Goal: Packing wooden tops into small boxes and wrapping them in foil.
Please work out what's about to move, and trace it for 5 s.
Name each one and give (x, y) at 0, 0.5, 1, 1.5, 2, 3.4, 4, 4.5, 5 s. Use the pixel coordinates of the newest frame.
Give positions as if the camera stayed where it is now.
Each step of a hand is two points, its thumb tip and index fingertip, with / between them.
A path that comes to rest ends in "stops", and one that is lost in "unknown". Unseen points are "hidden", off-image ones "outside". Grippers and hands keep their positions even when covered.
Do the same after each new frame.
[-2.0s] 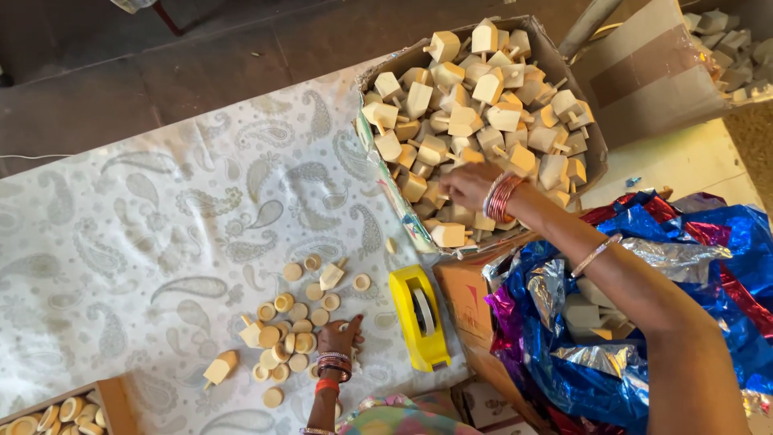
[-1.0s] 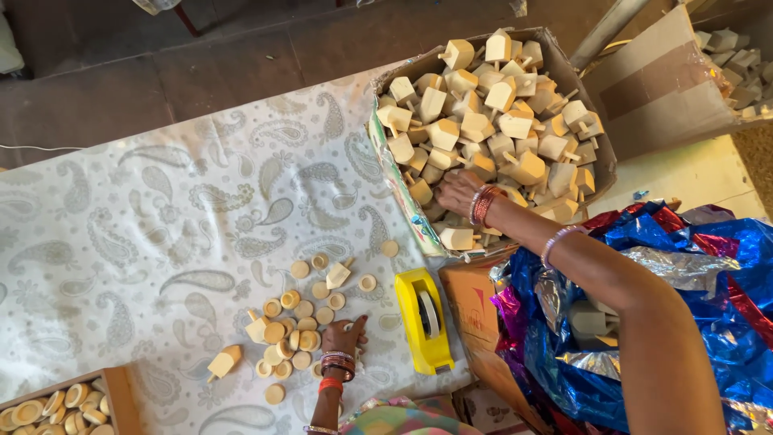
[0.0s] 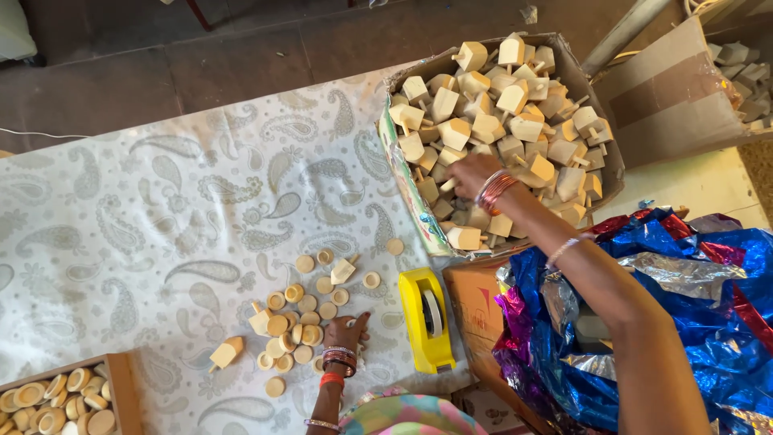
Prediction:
wooden spinning top: (465, 238) (465, 238) (465, 238) (465, 238) (465, 238) (465, 231) (453, 184) (459, 180) (459, 180)
right hand: (457, 191)/(456, 181) (329, 299)/(324, 297) (462, 185)/(466, 185) (468, 193)/(468, 190) (460, 200)/(458, 193) (472, 257)/(449, 215) (472, 186)/(462, 179) (480, 229)/(480, 224) (416, 249)/(421, 242)

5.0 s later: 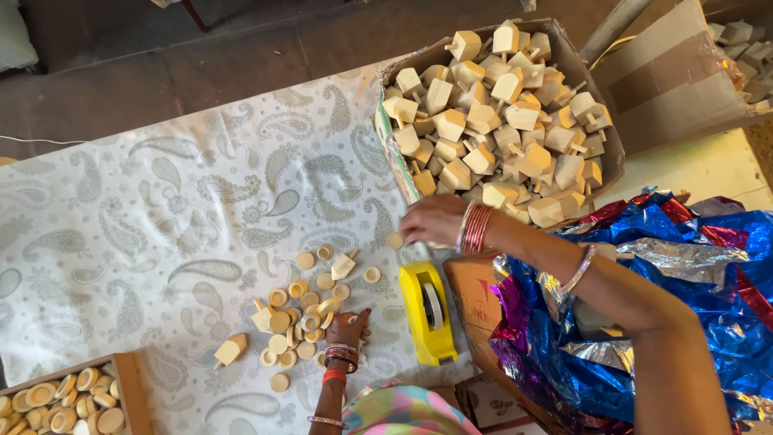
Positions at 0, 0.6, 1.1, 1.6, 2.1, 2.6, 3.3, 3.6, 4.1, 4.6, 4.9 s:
wooden spinning top: (231, 349) (231, 349) (231, 349) (231, 349) (231, 349) (217, 327) (201, 299) (199, 306) (195, 318) stops
wooden spinning top: (263, 318) (263, 318) (263, 318) (263, 318) (263, 318) (243, 314) (212, 288) (198, 280) (204, 289) stops
wooden spinning top: (343, 266) (343, 266) (343, 266) (343, 266) (343, 266) (343, 266) (435, 176) hidden hidden hidden hidden
handful of wooden discs: (297, 321) (297, 321) (297, 321) (297, 321) (297, 321) (297, 321) (297, 321) (297, 321) (297, 321) (279, 326) (275, 314)
left hand: (369, 311)/(366, 326) (367, 311)/(365, 326) (367, 341)/(360, 350) (271, 381)/(273, 381) (231, 405)/(231, 394) (235, 351)/(229, 312) (222, 310)/(205, 283) (200, 302)/(176, 274) (237, 398)/(220, 365) (252, 383)/(210, 348) (276, 357)/(218, 325)
right hand: (412, 246)/(416, 238) (456, 225)/(451, 226) (423, 229)/(428, 210) (302, 307)/(300, 286) (295, 372)/(314, 330) (299, 327)/(302, 301) (415, 204)/(438, 186) (349, 279)/(360, 250) (365, 247)/(390, 228) (287, 339)/(295, 306) (284, 255)/(295, 225)

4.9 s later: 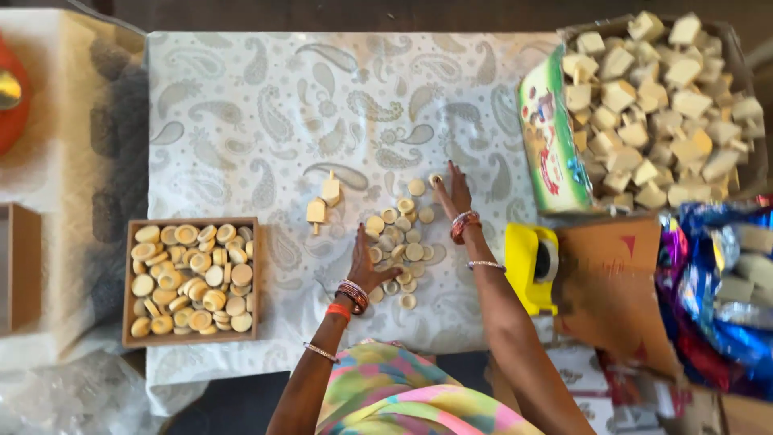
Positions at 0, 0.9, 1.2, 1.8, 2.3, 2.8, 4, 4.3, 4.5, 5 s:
handful of wooden discs: (397, 237) (407, 244) (407, 250) (213, 263) (211, 265) (221, 272) hidden hidden hidden hidden
handful of wooden discs: hidden hidden (391, 304) (391, 304) (391, 304) (406, 306) (386, 290) (271, 267) (206, 266) (192, 274)
left hand: (399, 270)/(357, 224) (422, 264)/(394, 225) (413, 251)/(396, 231) (215, 258)/(183, 251) (247, 262)/(212, 247) (373, 327)/(382, 284) (386, 296)/(375, 277) (274, 287)/(254, 265) (222, 281)/(192, 266) (350, 258)/(338, 225)
right hand: (432, 183)/(447, 162) (408, 274)/(406, 227) (397, 286)/(400, 238) (221, 301)/(198, 254) (411, 328)/(436, 288) (417, 338)/(443, 288) (391, 282)/(380, 282) (289, 261)/(276, 262) (233, 298)/(219, 269) (411, 209)/(411, 185)

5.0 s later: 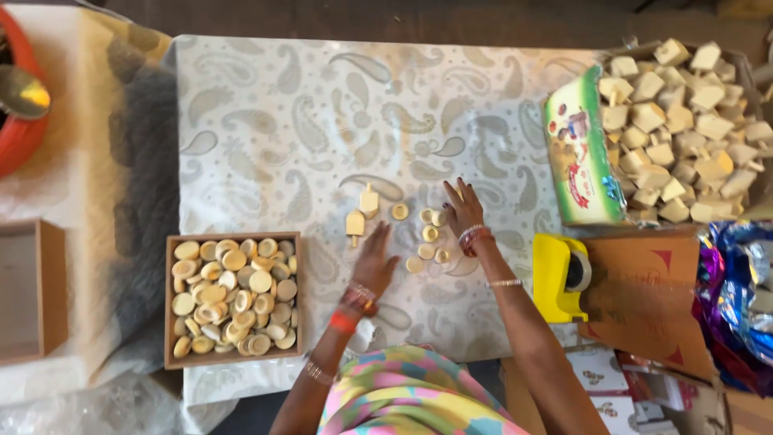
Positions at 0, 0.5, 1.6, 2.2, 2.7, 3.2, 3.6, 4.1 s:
handful of wooden discs: (430, 236) (438, 246) (443, 264) (415, 260) (248, 272) (240, 258) (242, 256) hidden
round wooden disc: hidden hidden hidden hidden (378, 297) (378, 297) (378, 297) (412, 261)
left hand: (395, 256)/(383, 225) (428, 298)/(428, 240) (432, 284)/(436, 240) (413, 277)/(410, 253) (255, 299)/(237, 271) (253, 278)/(246, 248) (364, 295)/(373, 279) (403, 282)/(398, 253)
right hand: (445, 205)/(445, 182) (434, 265)/(433, 240) (440, 290)/(453, 244) (412, 280)/(419, 254) (271, 317)/(255, 269) (398, 253)/(388, 243) (394, 264)/(388, 247) (424, 269)/(436, 242)

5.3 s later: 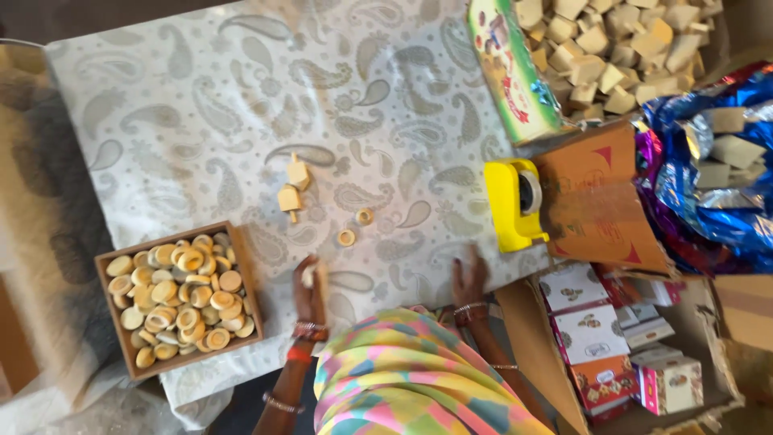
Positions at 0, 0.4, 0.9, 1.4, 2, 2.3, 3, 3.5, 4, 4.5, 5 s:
round wooden disc: (364, 217) (364, 217) (391, 231) (396, 225) (402, 218) (393, 224) (362, 245) (346, 257) (340, 261) (333, 264) (333, 264)
round wooden disc: (347, 238) (347, 238) (347, 238) (347, 238) (347, 238) (347, 238) (347, 238) (347, 238) (354, 234) (391, 220) (378, 223)
small white cloth: (316, 280) (410, 245) (405, 216) (389, 204) (408, 190) (404, 203) (410, 222) (432, 210) (426, 219) (390, 227) (395, 242)
left hand: (318, 272)/(315, 257) (377, 249)/(367, 230) (386, 236)/(380, 222) (389, 223)/(387, 210) (395, 216)/(399, 208) (399, 222)/(389, 201) (396, 244)/(396, 230) (352, 255)/(347, 238) (356, 234)/(357, 222) (383, 228)/(384, 212) (364, 222)/(367, 205)
right hand: (453, 262)/(469, 243) (433, 232)/(413, 232) (420, 235)/(419, 219) (410, 238)/(397, 209) (423, 227)/(404, 214) (417, 240)/(404, 221) (423, 255)/(407, 251) (440, 217)/(435, 212) (435, 231)/(436, 220) (416, 256)/(403, 225) (421, 252)/(400, 225)

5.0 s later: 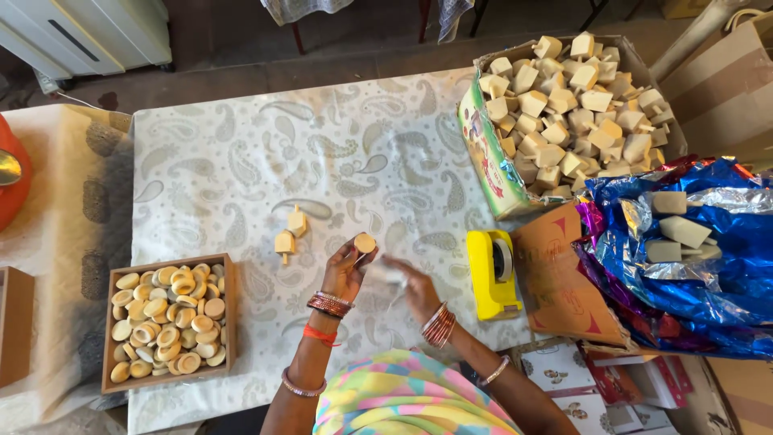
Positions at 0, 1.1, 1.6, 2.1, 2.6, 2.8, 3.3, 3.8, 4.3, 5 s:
round wooden disc: (364, 243) (393, 247) (335, 282) hidden hidden hidden hidden hidden hidden hidden
small white cloth: (386, 275) (382, 265) (420, 272) (433, 286) (433, 286) (433, 286) (433, 286) (433, 286) (433, 286) hidden
blue foil sheet: (682, 248) (682, 248) (682, 248) (757, 239) (757, 241) outside outside outside outside outside
left hand: (357, 249)/(362, 236) (378, 253)/(380, 248) (337, 285)/(335, 268) (362, 259)/(365, 243) (500, 234)/(513, 222) (606, 237)/(633, 226) (642, 234)/(656, 233) (619, 230)/(638, 205) (589, 245)/(604, 232) (605, 243)/(630, 228)
right hand: (403, 280)/(387, 252) (408, 278)/(407, 252) (463, 279)/(457, 257) (735, 223)/(765, 175) (749, 221)/(751, 204) outside outside outside outside outside

